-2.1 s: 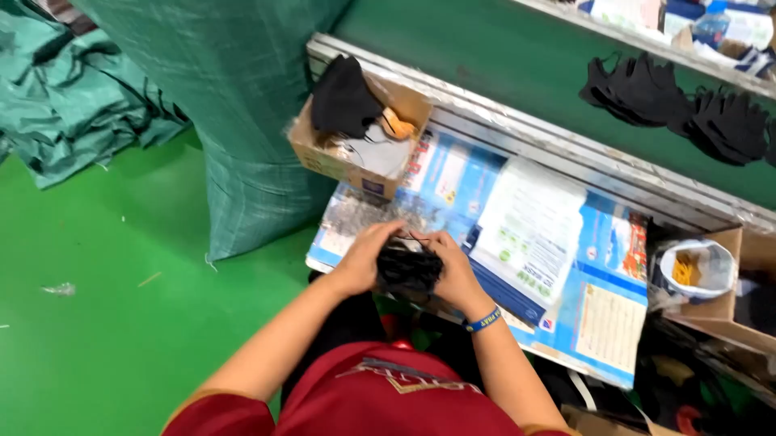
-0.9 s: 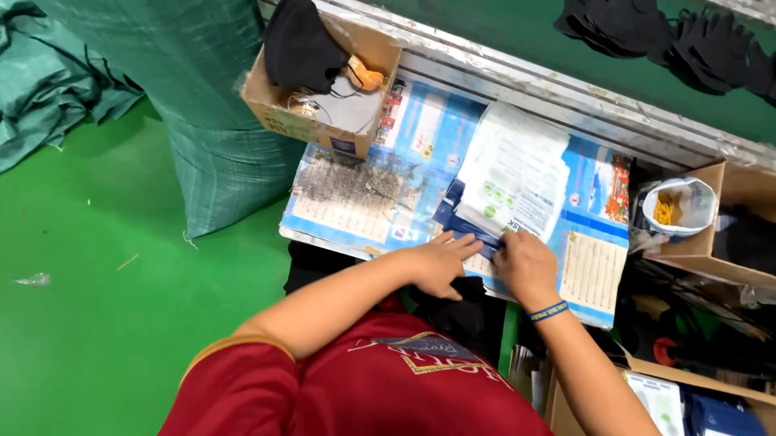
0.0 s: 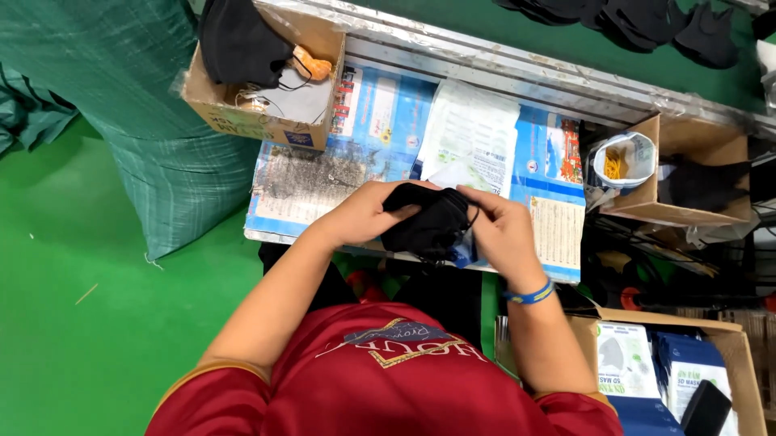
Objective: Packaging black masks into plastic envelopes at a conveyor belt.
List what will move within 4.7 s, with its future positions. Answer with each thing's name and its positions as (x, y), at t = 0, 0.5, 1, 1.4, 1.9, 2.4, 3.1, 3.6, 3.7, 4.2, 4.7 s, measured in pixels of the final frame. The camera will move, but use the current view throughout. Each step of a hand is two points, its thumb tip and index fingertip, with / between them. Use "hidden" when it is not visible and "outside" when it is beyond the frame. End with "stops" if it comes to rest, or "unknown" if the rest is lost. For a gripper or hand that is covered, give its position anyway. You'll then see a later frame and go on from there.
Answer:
stack of black masks: (429, 222) (415, 209) (397, 213) hidden hidden hidden hidden hidden hidden hidden hidden
white and blue plastic envelope: (466, 236) (479, 204) (474, 206) (425, 306) (440, 276) hidden hidden hidden hidden hidden hidden
stack of black masks: (546, 10) (546, 10) (546, 10) (546, 10) (546, 10) (546, 10) outside (407, 146) (378, 181) (362, 219) (334, 241)
left hand: (420, 213)/(439, 192) (415, 197)/(418, 174) (408, 230)/(414, 223) (419, 316)/(427, 306) (426, 259)/(417, 253) outside outside (372, 154)/(387, 64) (352, 200)/(345, 114) (349, 219)/(345, 182) (334, 238)/(305, 230)
right hand: (467, 208)/(458, 191) (435, 218)/(441, 185) (417, 238)/(423, 202) (425, 308)/(420, 261) (446, 255)/(446, 253) (558, 82)/(559, 69) (458, 32)/(473, 8) (418, 175)/(415, 148) (384, 211)/(383, 159) (364, 234)/(363, 213) (467, 241)/(466, 220)

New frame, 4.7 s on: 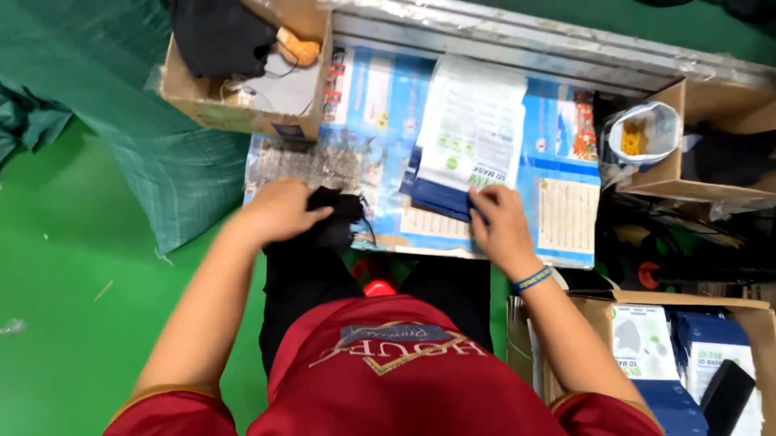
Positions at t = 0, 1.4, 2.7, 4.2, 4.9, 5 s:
stack of black masks: (330, 218) (386, 192) hidden hidden hidden hidden
white and blue plastic envelope: (470, 143) (442, 169) (429, 272) (466, 240) hidden hidden
left hand: (330, 214)/(300, 207) (402, 190)/(401, 181) (420, 288)/(420, 282) (445, 229)/(422, 221) outside (365, 2)/outside
right hand: (472, 212)/(471, 190) (412, 212)/(412, 172) (425, 284)/(420, 255) (496, 219)/(494, 216) outside outside

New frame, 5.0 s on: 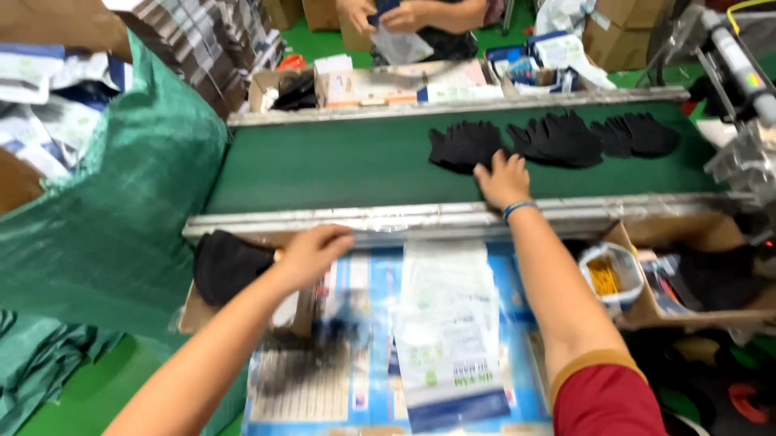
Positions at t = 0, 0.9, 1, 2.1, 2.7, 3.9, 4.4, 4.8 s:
stack of black masks: (468, 145) (360, 369) (342, 418) outside outside outside hidden hidden
white and blue plastic envelope: (451, 361) (451, 361) (451, 361) (462, 378) (479, 374) (433, 397) outside outside
left hand: (349, 243)/(349, 235) (368, 368)/(365, 319) (357, 409)/(348, 362) outside outside (397, 407)/(407, 380) outside outside
right hand: (476, 167)/(502, 147) (417, 371)/(405, 345) (401, 415)/(388, 385) (490, 435)/(478, 416) (481, 389)/(461, 382) outside/(394, 403) outside outside

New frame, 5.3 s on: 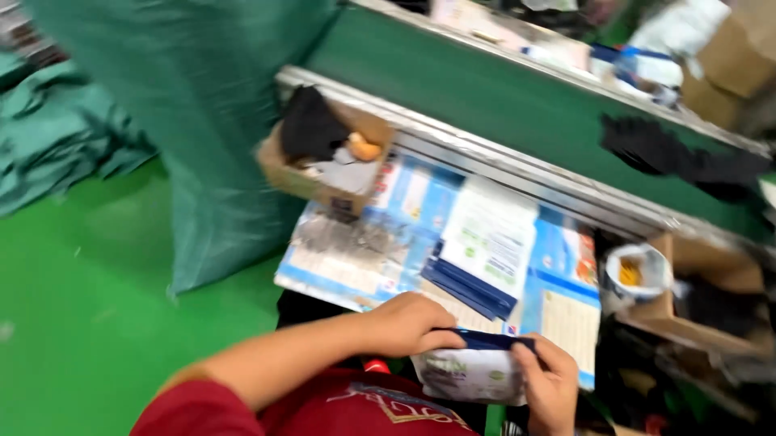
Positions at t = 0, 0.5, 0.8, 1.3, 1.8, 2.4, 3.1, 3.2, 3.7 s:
left hand: (458, 341)/(442, 333) (341, 101)/(341, 107) (365, 127)/(361, 128) (370, 147)/(363, 136) (363, 145)/(362, 141) (370, 150)/(367, 140) (361, 164)/(363, 149) stops
right hand: (516, 348)/(511, 350) (529, 314)/(519, 309) (448, 264)/(444, 263) (369, 165)/(367, 151) (373, 175)/(370, 167) (379, 147)/(382, 133) (365, 169)/(370, 155) stops

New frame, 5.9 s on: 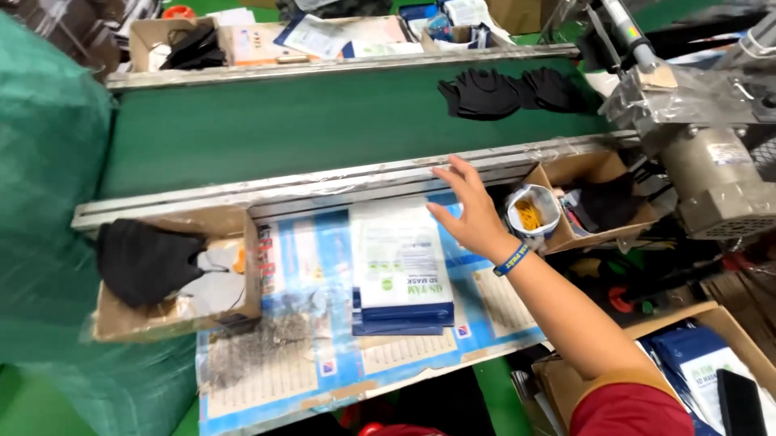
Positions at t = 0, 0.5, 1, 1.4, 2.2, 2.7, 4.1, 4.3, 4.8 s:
stack of black masks: (481, 94) (481, 94) (472, 85) (395, 108) (320, 382) (320, 421) (431, 403) (429, 413) (380, 385)
white and blue plastic envelope: (403, 269) (403, 269) (403, 269) (403, 269) (403, 269) (403, 269) (403, 269) (408, 276) (438, 351)
right hand: (430, 210)/(434, 173) (417, 205)/(417, 166) (469, 100)/(492, 91) (412, 121)/(424, 111) (342, 369)/(330, 347) (343, 410)/(341, 379) (427, 315)/(419, 300) (417, 314)/(400, 309) (419, 318)/(405, 307)

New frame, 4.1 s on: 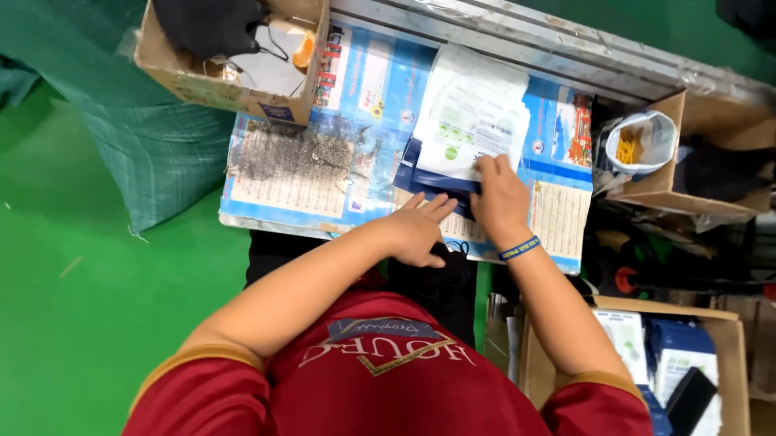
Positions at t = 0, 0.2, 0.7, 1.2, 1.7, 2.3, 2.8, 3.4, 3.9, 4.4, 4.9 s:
stack of black masks: (439, 269) (433, 276) (409, 217) (400, 190) hidden hidden hidden hidden hidden hidden hidden
white and blue plastic envelope: (470, 136) (476, 136) (474, 220) (481, 170) (416, 311) (435, 275) (447, 265) (455, 258) (463, 258) (474, 256) hidden
left hand: (439, 268)/(436, 245) (442, 268)/(439, 248) (413, 191)/(430, 167) (422, 187)/(431, 173) (428, 322)/(429, 317) (426, 266)/(420, 257) (429, 263)/(421, 253) (444, 263)/(440, 239) (441, 262)/(432, 255) (424, 249)/(411, 231) outside
right hand: (469, 192)/(469, 173) (462, 184)/(447, 170) (468, 184)/(457, 168) (429, 210)/(430, 171) (417, 311)/(408, 267) (448, 261)/(450, 260) (473, 257)/(472, 250) (472, 256)/(473, 253) (473, 261)/(475, 257) (532, 225)/(528, 217) (575, 155)/(596, 115)

